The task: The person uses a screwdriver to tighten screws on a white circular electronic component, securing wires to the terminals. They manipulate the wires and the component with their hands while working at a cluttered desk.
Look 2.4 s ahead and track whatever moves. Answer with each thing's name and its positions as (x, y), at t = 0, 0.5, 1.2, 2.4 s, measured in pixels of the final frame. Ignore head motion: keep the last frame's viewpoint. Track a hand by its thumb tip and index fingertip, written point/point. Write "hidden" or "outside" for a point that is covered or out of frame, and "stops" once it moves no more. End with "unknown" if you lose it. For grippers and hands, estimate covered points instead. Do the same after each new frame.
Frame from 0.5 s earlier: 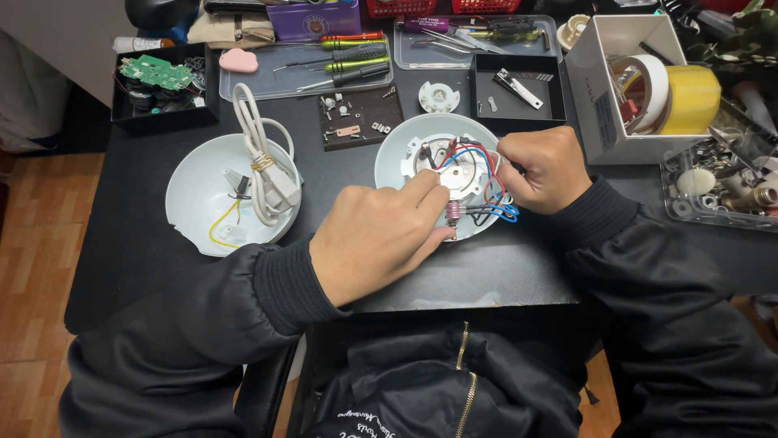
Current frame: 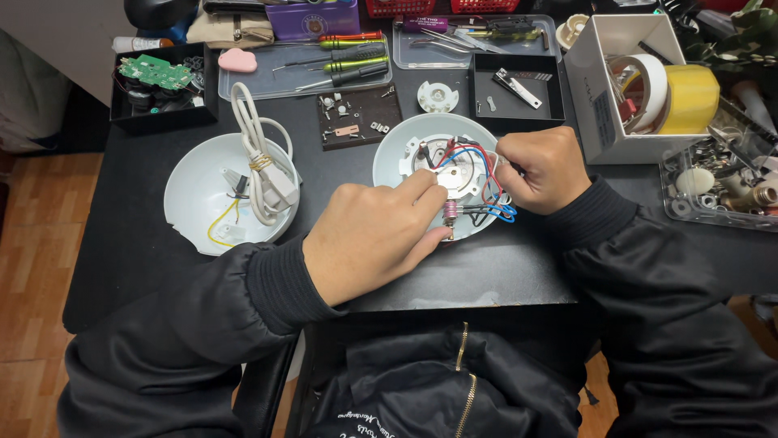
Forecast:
left hand: (448, 233)/(420, 208) (445, 233)/(421, 207) (356, 118)/(335, 99) (353, 74)/(359, 75)

